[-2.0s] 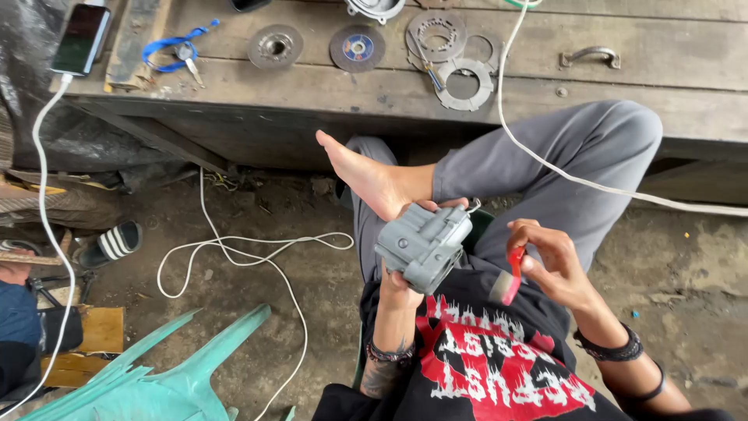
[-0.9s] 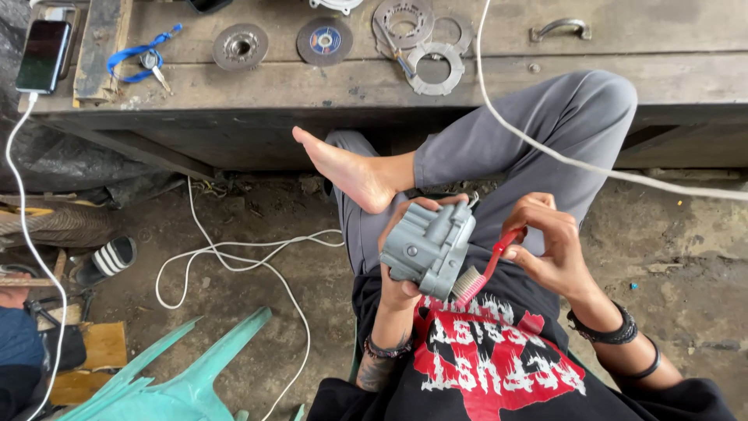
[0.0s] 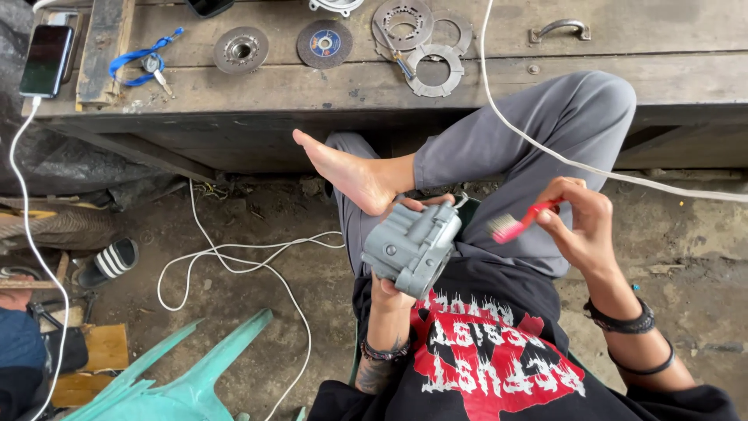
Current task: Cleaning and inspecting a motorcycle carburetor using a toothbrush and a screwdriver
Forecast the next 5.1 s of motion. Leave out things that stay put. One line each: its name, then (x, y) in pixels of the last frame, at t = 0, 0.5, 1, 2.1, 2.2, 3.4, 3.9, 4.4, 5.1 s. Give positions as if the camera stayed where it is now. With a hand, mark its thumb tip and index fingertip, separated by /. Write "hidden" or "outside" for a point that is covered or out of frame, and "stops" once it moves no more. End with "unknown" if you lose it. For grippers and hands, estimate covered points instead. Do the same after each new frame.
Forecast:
gray metal carburetor body: (410, 247) (422, 258) (411, 292) (435, 291) (432, 295) (408, 301) (429, 301) (453, 315) (457, 291)
red-pink toothbrush: (529, 216) (493, 244) (500, 255) (505, 303) (513, 256) (494, 262) (469, 307) (499, 274) (521, 245)
left hand: (381, 304)/(419, 213) (403, 320)/(425, 219) (381, 349)/(428, 247) (434, 349)/(442, 248) (426, 349)/(440, 248) (386, 345)/(418, 254) (410, 355)/(440, 255) (462, 371)/(457, 268) (486, 346)/(449, 256)
right hand: (536, 217)/(536, 215) (496, 241)/(498, 235) (506, 252)/(503, 243) (512, 289)/(510, 273) (519, 253)/(520, 244) (508, 259)/(516, 249) (484, 310)/(477, 286) (512, 278)/(518, 264) (528, 247)/(533, 245)

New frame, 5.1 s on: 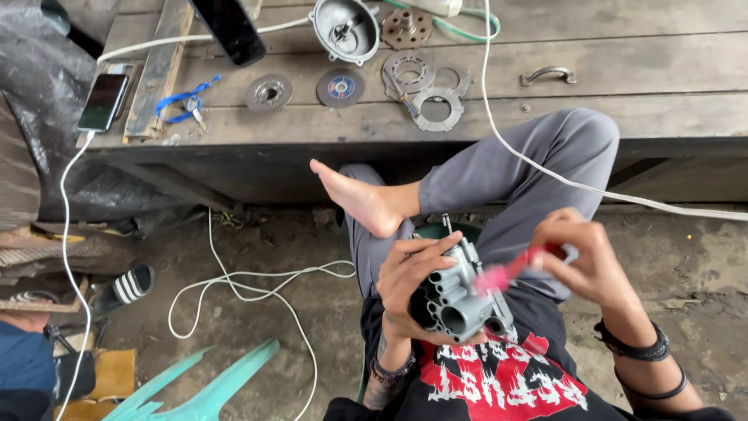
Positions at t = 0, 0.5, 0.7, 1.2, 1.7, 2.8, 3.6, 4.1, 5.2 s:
gray metal carburetor body: (462, 292) (463, 293) (468, 294) (465, 284) (467, 265) (401, 238) (404, 251) (414, 253) (398, 288)
red-pink toothbrush: (522, 261) (545, 275) (525, 264) (538, 236) (539, 277) (457, 282) (462, 283) (514, 248) (491, 265)
left hand: (489, 341)/(454, 261) (495, 328)/(458, 260) (502, 329)/(464, 264) (502, 325)/(454, 253) (495, 279)/(470, 221) (374, 271)/(402, 206) (396, 302)/(425, 213) (404, 318)/(418, 227) (406, 353)/(386, 259)
right hand: (528, 261)/(533, 261) (555, 277)/(567, 284) (533, 268)/(544, 273) (538, 251)/(531, 256) (477, 293)/(485, 250) (468, 288)/(459, 301) (472, 288)/(474, 302) (512, 251)/(522, 240) (495, 263)/(487, 285)

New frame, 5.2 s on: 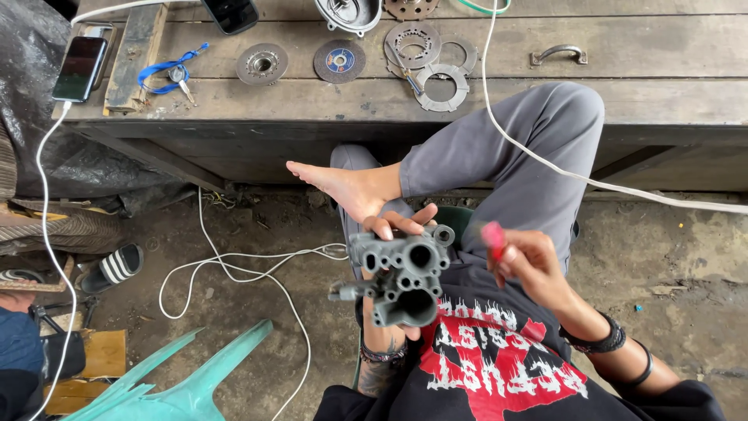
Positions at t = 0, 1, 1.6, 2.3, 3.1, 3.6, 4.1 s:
gray metal carburetor body: (401, 274) (401, 266) (404, 275) (410, 264) (404, 258) (399, 260) (416, 259)
red-pink toothbrush: (497, 251) (491, 267) (521, 245) (483, 266) (484, 277) (509, 263) (514, 277)
left hand: (408, 341)/(388, 243) (424, 332)/(392, 247) (433, 326)/(401, 239) (427, 321)/(408, 229) (446, 302)/(396, 230) (440, 300)/(391, 232) (465, 296)/(410, 228)
right hand: (502, 251)/(491, 273) (497, 267)/(500, 263) (522, 253)/(533, 249) (478, 274)/(504, 261) (491, 288)/(507, 279) (524, 271)/(536, 277) (537, 276)/(528, 262)

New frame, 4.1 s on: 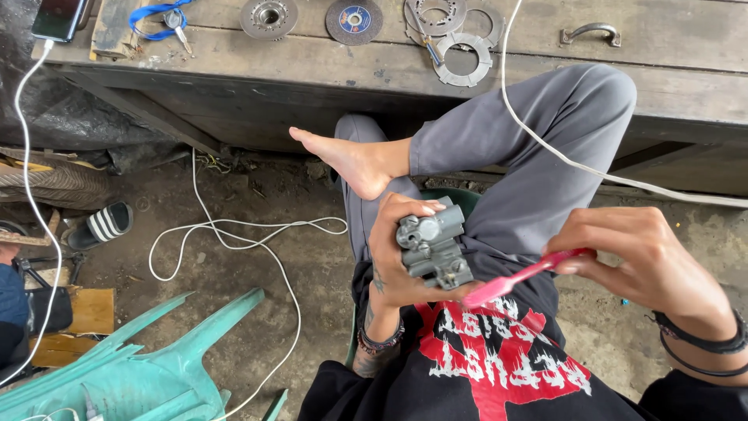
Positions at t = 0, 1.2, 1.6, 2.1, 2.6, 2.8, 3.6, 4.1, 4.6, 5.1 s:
gray metal carburetor body: (434, 244) (449, 248) (445, 246) (443, 248) (443, 249) (440, 255) (400, 201) (405, 238) (391, 238) (409, 240)
red-pink toothbrush: (532, 270) (547, 250) (568, 242) (585, 234) (570, 235) (570, 222) (472, 23) (430, 8) (496, 18) (496, 18)
blue-handled screwdriver: (429, 46) (429, 46) (429, 46) (429, 46) (429, 46) (429, 46) (429, 46) (429, 46) (422, 28) (438, 34)
left hand: (482, 287)/(429, 211) (475, 280)/(439, 227) (474, 288)/(432, 228) (502, 296)/(429, 222) (503, 307)/(435, 224) (493, 310)/(429, 231) (381, 225)/(391, 172) (448, 274)/(363, 209) (432, 286)/(350, 226) (449, 288)/(359, 226)
right hand: (557, 271)/(548, 255) (535, 259)/(558, 239) (555, 244)/(577, 235) (575, 236)/(602, 221) (554, 241)/(581, 228) (559, 224)/(588, 215) (475, 73)/(465, 48) (418, 65)/(437, 56) (428, 58)/(409, 46) (434, 40)/(445, 33)

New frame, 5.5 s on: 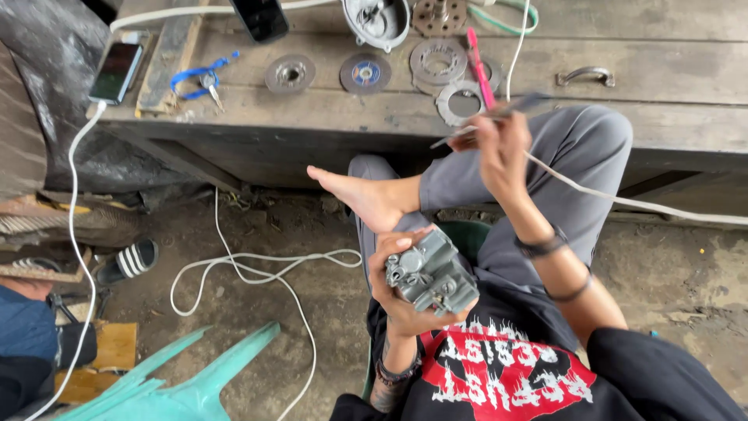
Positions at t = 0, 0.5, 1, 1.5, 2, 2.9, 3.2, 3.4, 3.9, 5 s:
gray metal carburetor body: (430, 272) (448, 278) (451, 277) (454, 279) (451, 276) (455, 276) (463, 279) (454, 283) (448, 291) (456, 283)
blue-handled screwdriver: (491, 119) (617, 337) (610, 359) (613, 361) (627, 369) (625, 347) (614, 373) (637, 376) (618, 395) (627, 366)
left hand: (481, 302)/(410, 244) (454, 292)/(419, 266) (440, 283)/(424, 268) (441, 284)/(425, 269) (448, 283)/(424, 266) (445, 278)/(431, 265) (475, 290)/(435, 261) (480, 307)/(427, 265) (478, 305)/(425, 268) (466, 288)/(432, 268)
right hand: (487, 121)/(481, 119) (643, 358)/(595, 326) (629, 378)/(593, 348) (583, 361)/(586, 353) (621, 370)/(615, 357) (627, 363)/(610, 338) (615, 362)/(585, 358) (585, 345)/(586, 344) (568, 345)/(574, 348) (579, 342)/(596, 347)

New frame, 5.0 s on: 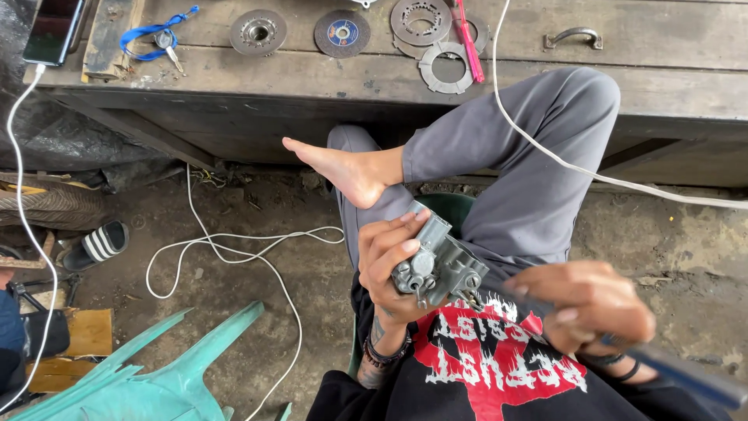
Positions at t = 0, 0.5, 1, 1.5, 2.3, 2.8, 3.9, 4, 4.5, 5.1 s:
blue-handled screwdriver: (614, 341) (650, 339) (606, 332) (602, 294) (587, 309) (614, 312) (610, 346) (598, 351) (627, 296) (585, 312)
left hand: (448, 265)/(412, 245) (450, 273)/(410, 242) (443, 263)/(420, 244) (458, 268)/(429, 245) (460, 262)/(438, 240) (449, 265)/(414, 238) (464, 271)/(421, 239) (462, 271)/(424, 241) (461, 288)/(422, 250) (455, 274)/(419, 244)
right hand: (562, 315)/(578, 320) (625, 331)/(631, 329) (568, 328)/(575, 313) (567, 290)/(561, 284) (557, 295)/(549, 292) (596, 312)/(590, 296) (576, 343)/(588, 321) (562, 342)/(560, 325) (620, 296)/(599, 277) (543, 287)/(554, 293)

